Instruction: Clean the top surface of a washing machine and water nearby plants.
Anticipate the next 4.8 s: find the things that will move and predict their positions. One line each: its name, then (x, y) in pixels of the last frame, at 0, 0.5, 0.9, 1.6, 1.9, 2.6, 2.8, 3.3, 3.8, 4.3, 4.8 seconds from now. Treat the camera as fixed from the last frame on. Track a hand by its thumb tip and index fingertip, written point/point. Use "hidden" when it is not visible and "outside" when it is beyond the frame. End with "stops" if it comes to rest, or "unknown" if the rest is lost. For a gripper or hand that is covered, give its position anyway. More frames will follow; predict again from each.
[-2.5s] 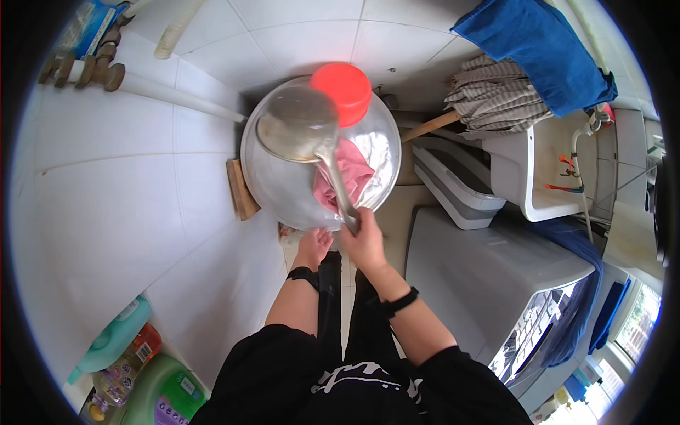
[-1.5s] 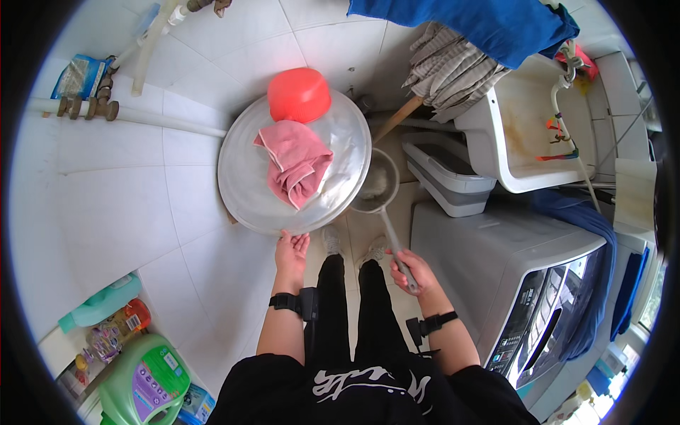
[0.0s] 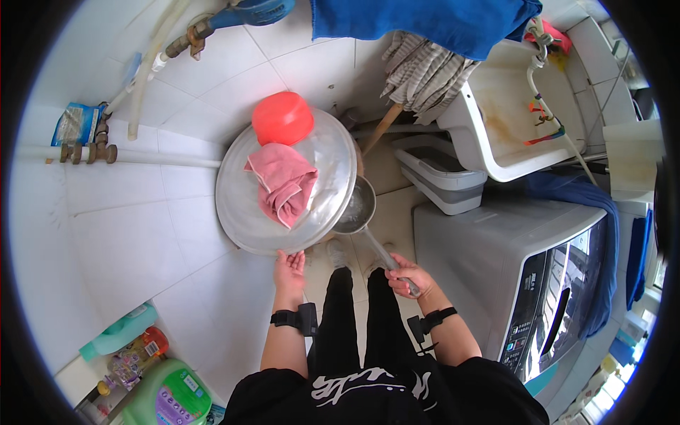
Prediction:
long-handled metal ladle: (359, 216) (430, 189) (461, 198) hidden hidden hidden hidden hidden hidden hidden hidden
left hand: (274, 249)/(287, 248) (295, 242)/(305, 241) (304, 234)/(309, 235) (275, 205)/(286, 196) (369, 148)/(371, 146) (507, 143)/(509, 137) (509, 153)/(508, 148) (504, 154)/(500, 150) (506, 154)/(501, 151) (507, 151)/(501, 147) (506, 151)/(501, 145)
right hand: (392, 275)/(383, 257) (443, 262)/(444, 242) (466, 287)/(465, 265) (639, 246)/(637, 256) (639, 138)/(642, 147) (643, 126)/(646, 136) (639, 125)/(641, 131) (645, 135)/(643, 141) (640, 130)/(642, 138) (643, 145)/(644, 154) (636, 143)/(637, 149)

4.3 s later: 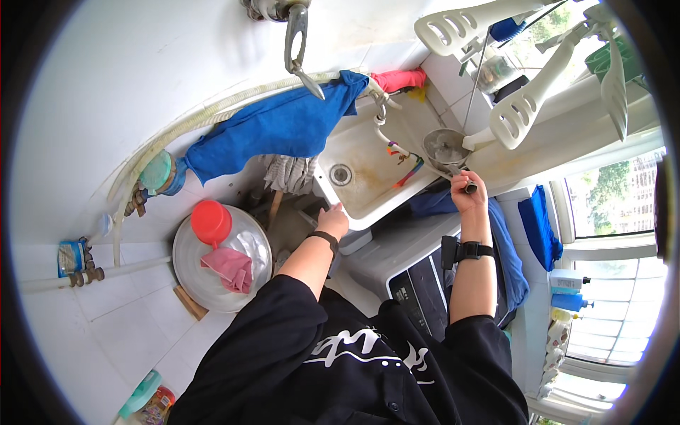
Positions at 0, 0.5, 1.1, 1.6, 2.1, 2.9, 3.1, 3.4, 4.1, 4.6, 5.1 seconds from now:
long-handled metal ladle: (448, 154) (453, 156) (455, 151) (451, 147) (439, 151) (200, 258) (184, 262) (185, 262) (186, 272) stops
pink cloth: (229, 268) (229, 268) (229, 268) (229, 268) (229, 268) (231, 272) (214, 286) (199, 306) (275, 287) (451, 358) (488, 365)
left hand: (340, 219)/(341, 215) (339, 219)/(340, 214) (340, 220)/(341, 214) (337, 222)/(339, 214) (304, 239)/(304, 232) (218, 276)/(217, 275) (207, 299)/(208, 297) (174, 320)/(174, 316) (270, 300)/(280, 293) (455, 374)/(457, 367) (427, 305)/(426, 291)
right hand: (463, 169)/(465, 176) (456, 170)/(458, 174) (442, 191)/(449, 179) (439, 203)/(447, 186) (424, 216)/(434, 209) (236, 280)/(231, 276) (212, 281)/(209, 277) (212, 287)/(210, 282) (286, 308)/(269, 303) (472, 379)/(466, 373) (479, 380)/(485, 374)

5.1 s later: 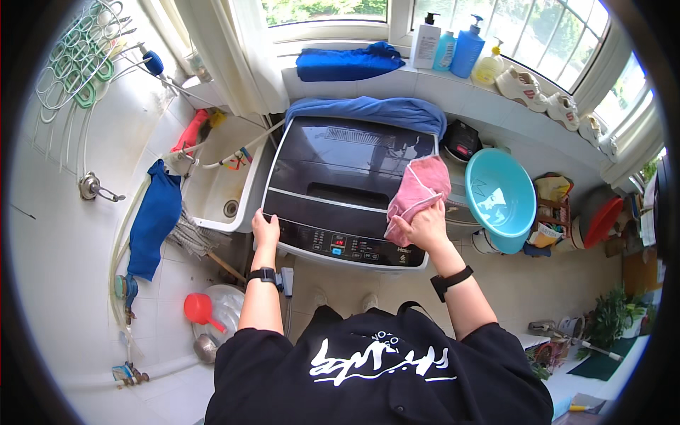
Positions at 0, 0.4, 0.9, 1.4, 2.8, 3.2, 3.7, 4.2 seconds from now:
pink cloth: (420, 193) (384, 169) (273, 153) (293, 125) (420, 159) (410, 138) (315, 117) (281, 138)
left hand: (270, 214)/(256, 207) (269, 191)/(256, 190) (251, 183)/(262, 188) (279, 183)/(263, 173) stops
right hand: (394, 219)/(408, 206) (355, 184)/(370, 174) (251, 183)/(260, 177) (277, 135)/(286, 129) (424, 145)/(430, 139) (396, 134)/(416, 127) (299, 115)/(317, 101) (266, 149)/(272, 129)

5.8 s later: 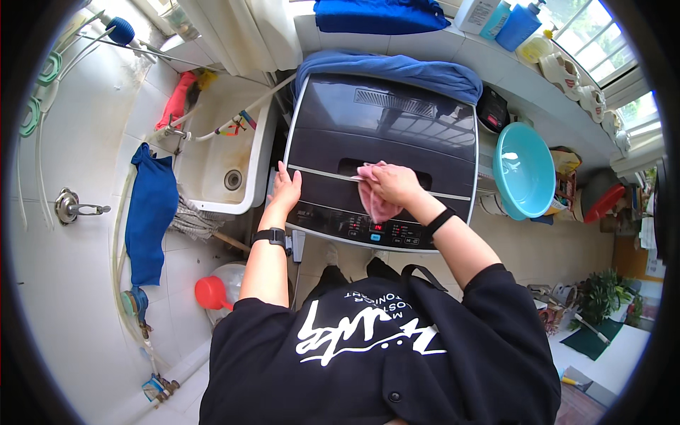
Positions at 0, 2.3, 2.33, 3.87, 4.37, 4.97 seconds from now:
pink cloth: (377, 192) (284, 227) (285, 229) (458, 300) (476, 279) (466, 206)
right hand: (368, 179)/(367, 175) (280, 242)/(264, 228) (285, 243)/(269, 228) (466, 305)/(463, 299) (480, 283)/(482, 270) (448, 214)/(452, 195)

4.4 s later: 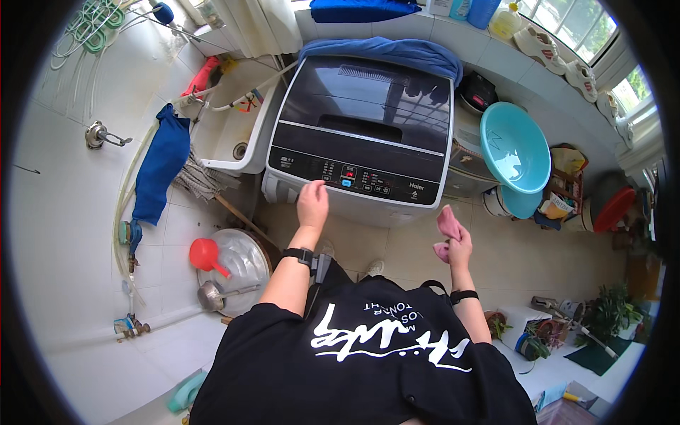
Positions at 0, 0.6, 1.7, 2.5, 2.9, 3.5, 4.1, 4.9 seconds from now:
pink cloth: (447, 231) (417, 134) (436, 117) (437, 62) (331, 64) (252, 106) (213, 144) (256, 136)
left hand: (319, 188)/(319, 184) (264, 188)/(262, 182) (264, 130)/(263, 136) (265, 125)/(266, 136) (254, 128)/(258, 137) (228, 154)/(235, 157) (204, 141)/(220, 133) (254, 136)/(266, 143)
right hand: (452, 236)/(454, 220) (399, 143)/(402, 126) (427, 127)/(442, 114) (424, 70)/(433, 60) (316, 78)/(320, 63) (241, 129)/(250, 125) (204, 136)/(210, 136) (293, 107)/(292, 108)

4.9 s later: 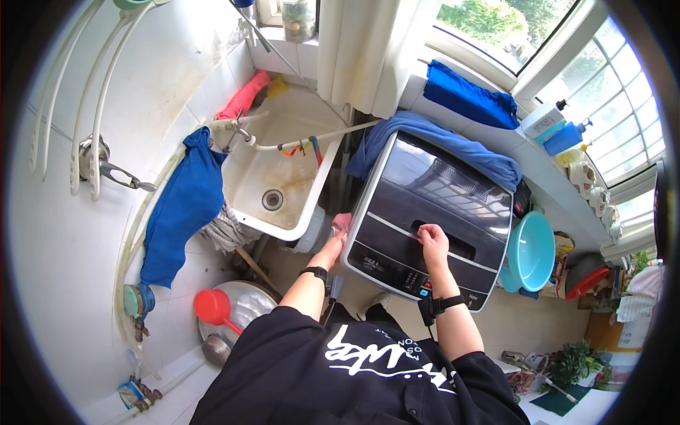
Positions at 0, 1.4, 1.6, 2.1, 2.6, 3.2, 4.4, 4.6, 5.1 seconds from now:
pink cloth: (341, 224) (466, 287) (517, 320) (532, 332) (544, 314) (530, 302) (525, 329) (527, 332) (545, 346)
turquoise plastic basin: (532, 252) (532, 252) (532, 252) (532, 252) (532, 252) (535, 254) (541, 287) (544, 288) (551, 301)
left hand: (342, 226)/(351, 235) (468, 279)/(466, 271) (518, 312)/(517, 310) (528, 308)/(522, 299) (546, 278)/(539, 275) (515, 315)/(511, 316) (472, 330)/(469, 327) (485, 328)/(485, 323) (547, 312)/(543, 305)
right hand: (421, 230)/(418, 228) (503, 300)/(500, 295) (523, 326)/(519, 316) (540, 338)/(542, 336) (555, 304)/(549, 303) (545, 286)/(536, 286) (541, 322)/(535, 318) (544, 324)/(538, 320) (558, 333)/(554, 330)

